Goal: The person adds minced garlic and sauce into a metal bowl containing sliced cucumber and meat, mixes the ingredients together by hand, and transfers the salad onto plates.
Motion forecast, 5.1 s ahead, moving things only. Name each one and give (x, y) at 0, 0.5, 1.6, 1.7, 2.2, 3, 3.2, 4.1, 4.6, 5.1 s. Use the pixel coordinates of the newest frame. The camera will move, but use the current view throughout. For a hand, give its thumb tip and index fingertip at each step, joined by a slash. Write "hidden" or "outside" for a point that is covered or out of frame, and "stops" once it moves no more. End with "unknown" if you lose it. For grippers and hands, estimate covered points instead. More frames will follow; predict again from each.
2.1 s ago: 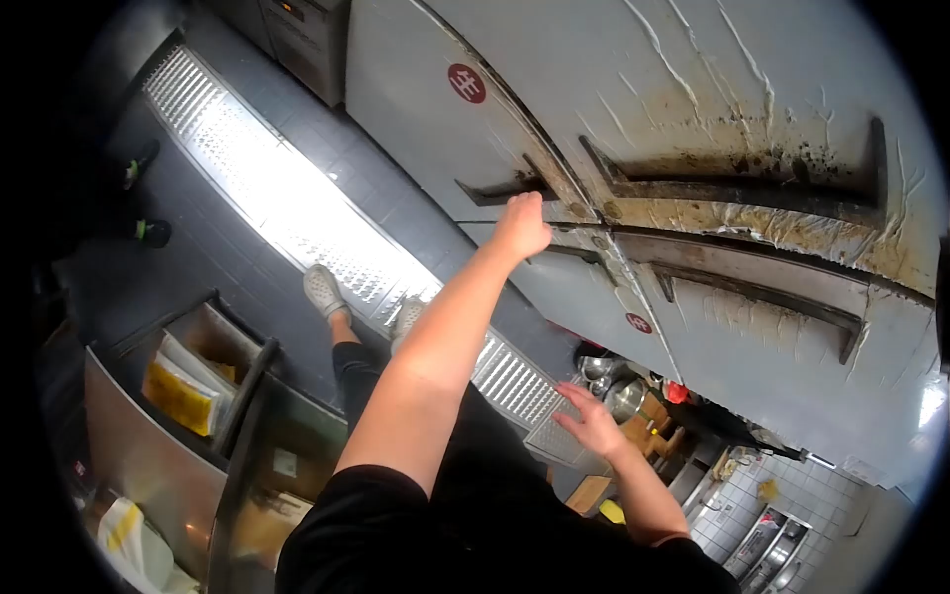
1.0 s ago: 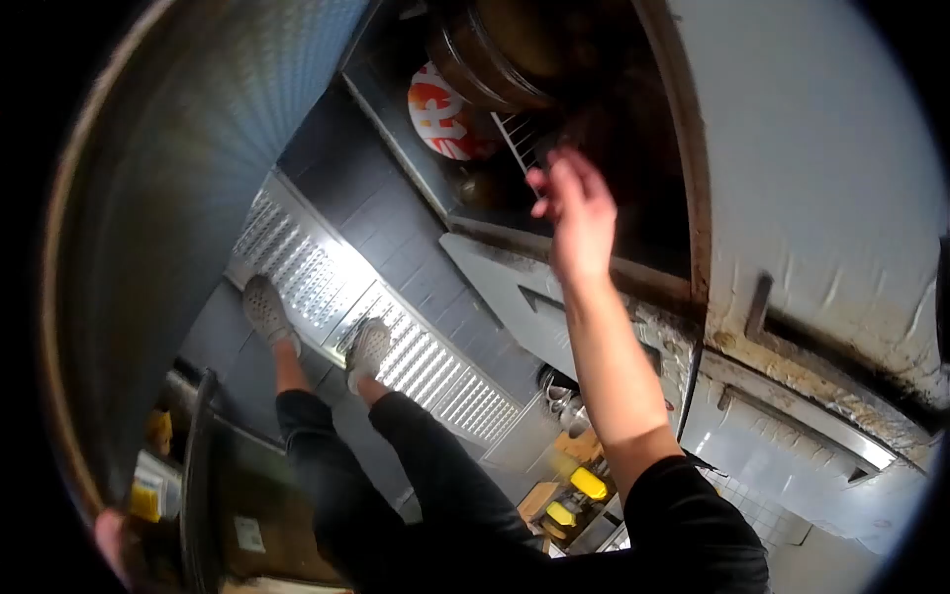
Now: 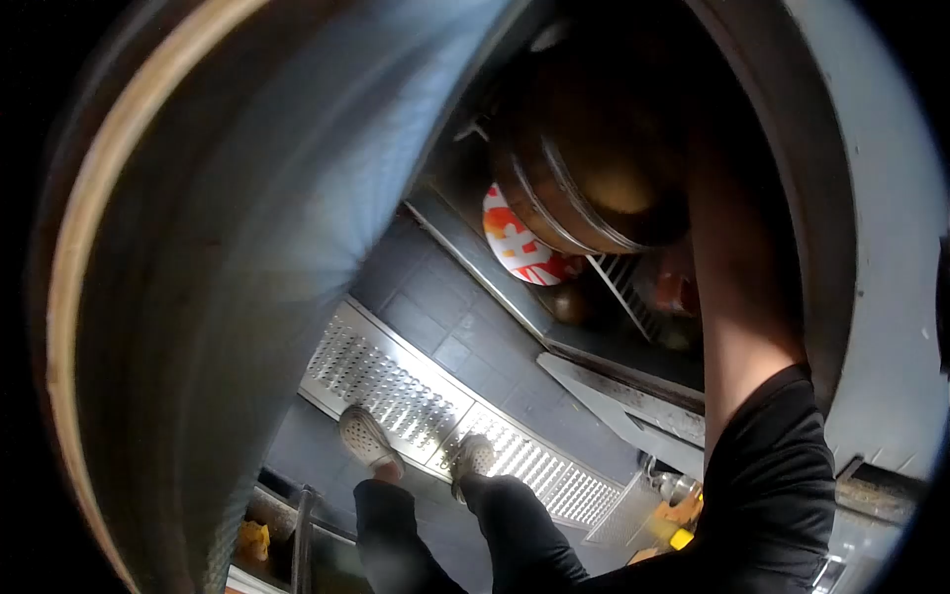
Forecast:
grey upper refrigerator door: (223, 252) (160, 399) hidden hidden hidden hidden hidden hidden hidden hidden
right hand: (680, 100)/(692, 91) (700, 148)/(703, 140) unknown

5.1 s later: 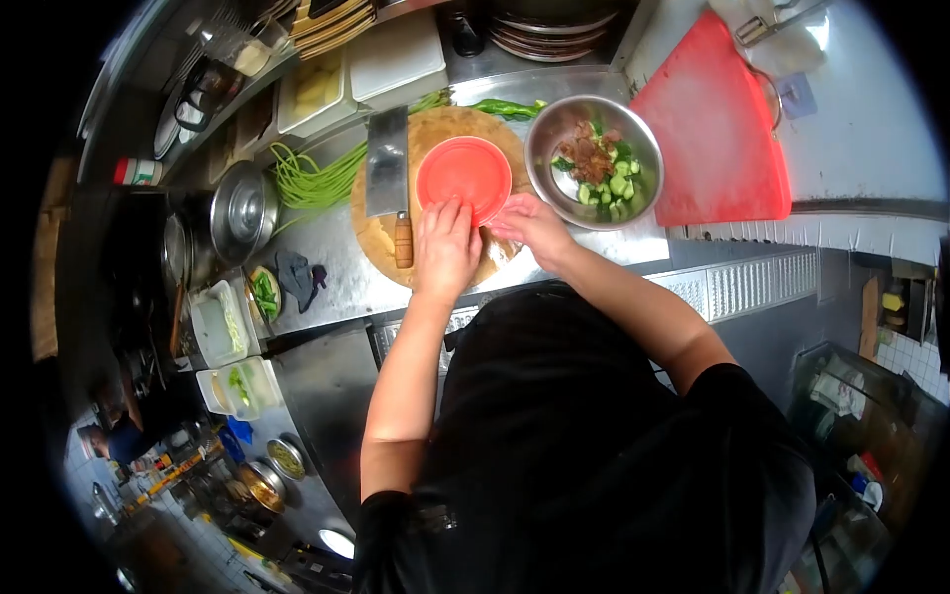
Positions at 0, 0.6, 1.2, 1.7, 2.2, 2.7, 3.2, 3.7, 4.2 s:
white plastic garlic tub: (465, 184) (463, 174) (475, 177) (487, 184) (548, 177) (599, 190) (623, 173) (624, 170) (618, 177)
round red plastic lid: (465, 180) (459, 171) (451, 156) (369, 177) (430, 168) stops
small metal spoon: hidden hidden hidden (483, 181) (539, 184) (562, 205) (593, 175) (585, 151) (590, 204)
left hand: (472, 229)/(466, 203) (474, 222)/(473, 200) (461, 196)/(459, 164) (344, 186)/(342, 179) (544, 159)/(535, 163) (564, 216)/(568, 205) (579, 195)/(604, 184) (574, 183)/(597, 167) (584, 197)/(588, 201)
right hand: (500, 214)/(498, 206) (489, 204)/(491, 193) (492, 201)/(496, 198) (527, 197)/(531, 197) (586, 200)/(594, 202) (631, 216)/(638, 221) (657, 201)/(666, 207) (656, 202)/(667, 207) (644, 210)/(656, 213)

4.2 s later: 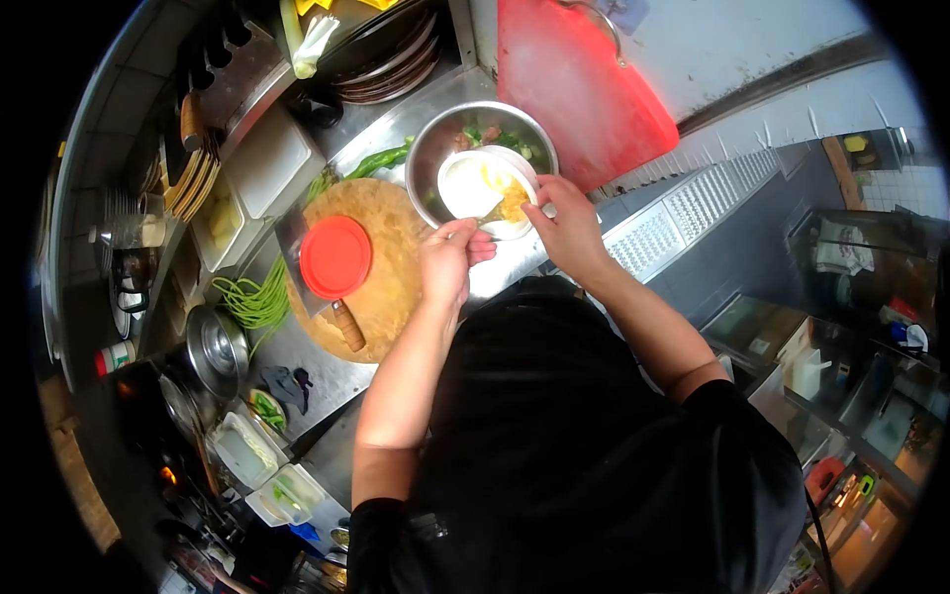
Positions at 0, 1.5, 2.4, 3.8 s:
white plastic garlic tub: (488, 190) (573, 225) (510, 192) (539, 191)
small metal spoon: (491, 215) (491, 169) (472, 179) (464, 174)
left hand: (470, 221)/(477, 222) (485, 183)/(491, 168) (469, 228)/(480, 206) (437, 196)/(448, 187)
right hand: (529, 209)/(542, 205) (610, 243)/(613, 252) (550, 215)/(562, 215) (572, 218)/(578, 221)

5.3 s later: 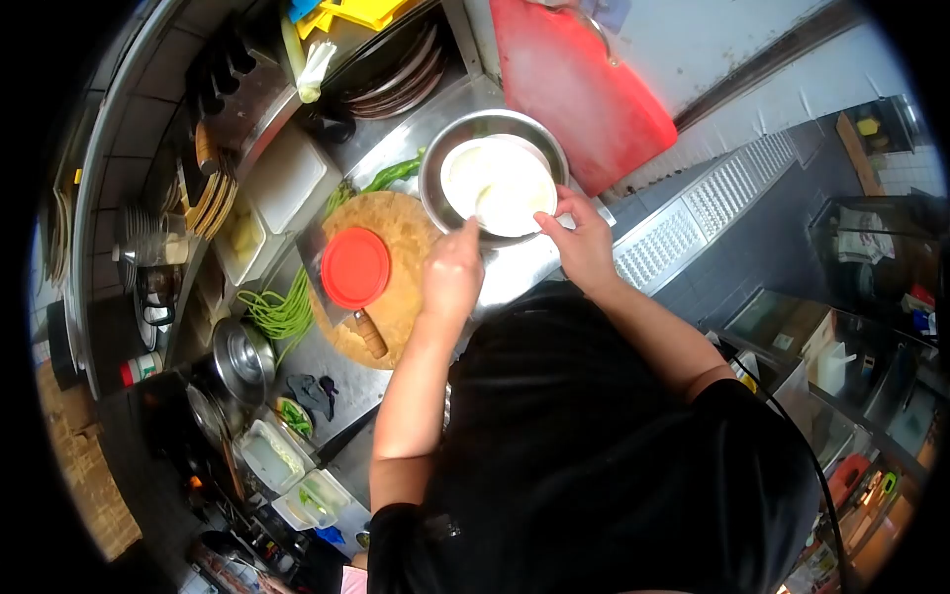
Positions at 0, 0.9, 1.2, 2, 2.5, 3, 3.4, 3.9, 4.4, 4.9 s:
white plastic garlic tub: (500, 186) (498, 184) (501, 190) (498, 199) (446, 213) (406, 242) (397, 245) (386, 247) (304, 238) (275, 193)
round red plastic lid: (355, 267) (355, 267) (355, 267) (355, 267) (344, 264) (365, 246) (386, 241) (384, 245) (301, 235) (273, 188)
small metal spoon: (479, 203) (481, 200) (515, 209) (480, 204) (450, 229) hidden hidden hidden hidden hidden
left hand: (468, 243)/(473, 220) (474, 234)/(477, 216) (490, 220)/(500, 217) (456, 230)/(454, 221) (372, 286)/(369, 280) (348, 291)/(351, 287) (373, 284)/(381, 285) (379, 288)/(382, 288) (301, 275)/(305, 272) (266, 219)/(271, 218)
right hand: (540, 217)/(554, 218) (540, 216)/(554, 214) (543, 224)/(556, 221) (541, 215)/(545, 222) (484, 216)/(492, 223) (428, 223)/(430, 230) (426, 225)/(428, 225) (419, 227)/(416, 224) (328, 208)/(329, 209) (303, 185)/(306, 169)

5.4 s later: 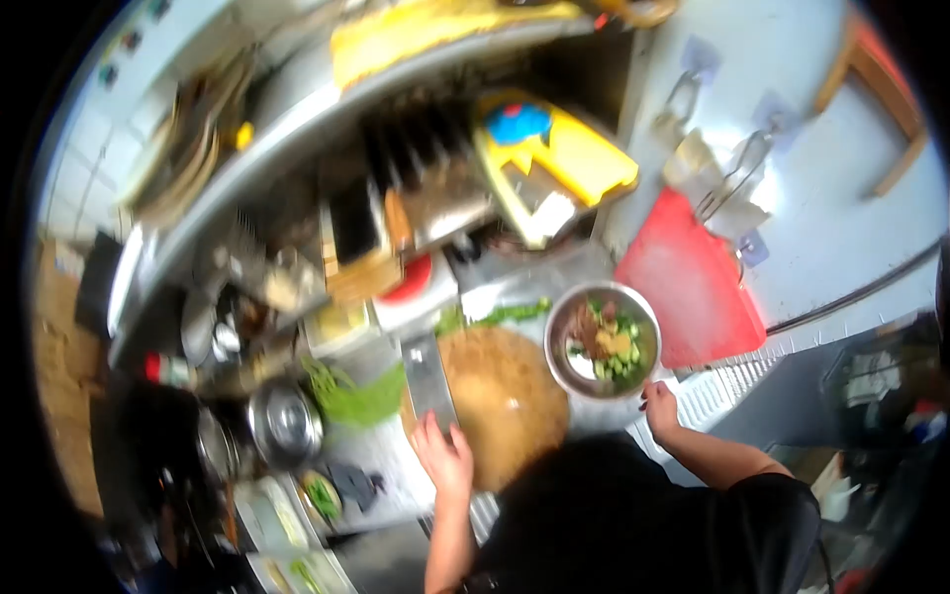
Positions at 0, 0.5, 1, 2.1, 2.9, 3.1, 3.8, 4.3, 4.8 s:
cleaver with wooden handle: (427, 383) (431, 386) (360, 427) (353, 420) stops
metal bowl of cucumber and meat: (603, 340) (601, 341) (616, 352) (499, 386) (497, 385) (497, 385) (497, 385) (502, 384) (548, 403)
small stack of white plates: (199, 327) (199, 327) (199, 327) (199, 327) (199, 327) (192, 330) (191, 316) (225, 407) (421, 400)
left hand: (454, 423)/(432, 409) (470, 459)/(447, 440) (408, 487)/(382, 473) (436, 508)/(411, 502) (195, 344)/(199, 345) (190, 295)/(197, 306) (168, 301)/(170, 300) (217, 453)/(209, 442) (402, 437)/(392, 425)
right hand: (641, 380)/(642, 390) (644, 368)/(639, 365) (663, 378)/(657, 375) (560, 401)/(553, 401) (571, 439)/(571, 436) (580, 463)/(582, 458) (573, 463)/(575, 458) (551, 412)/(557, 402) (603, 415)/(599, 397)

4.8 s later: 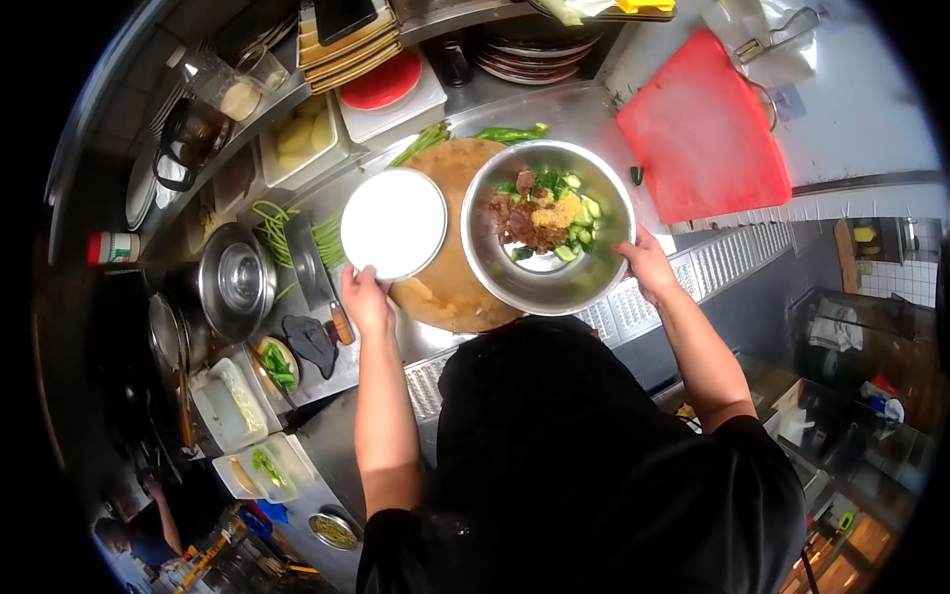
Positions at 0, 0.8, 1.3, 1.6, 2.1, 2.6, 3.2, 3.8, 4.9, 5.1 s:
small stack of white plates: (393, 224) (403, 205) stops
sauce bottle with blue cap: hidden hidden hidden outside (621, 196) (629, 156) (615, 145) (615, 175) hidden hidden
left hand: (369, 268)/(357, 256) (505, 287)/(501, 282) (512, 296)/(509, 300) (501, 299)/(498, 302) (467, 299)/(471, 299) (453, 299)/(459, 295) (463, 295)/(467, 291) (471, 303)/(474, 299) (453, 328)/(452, 327) (452, 334)/(456, 331)
right hand: (614, 244)/(608, 225) outside unknown

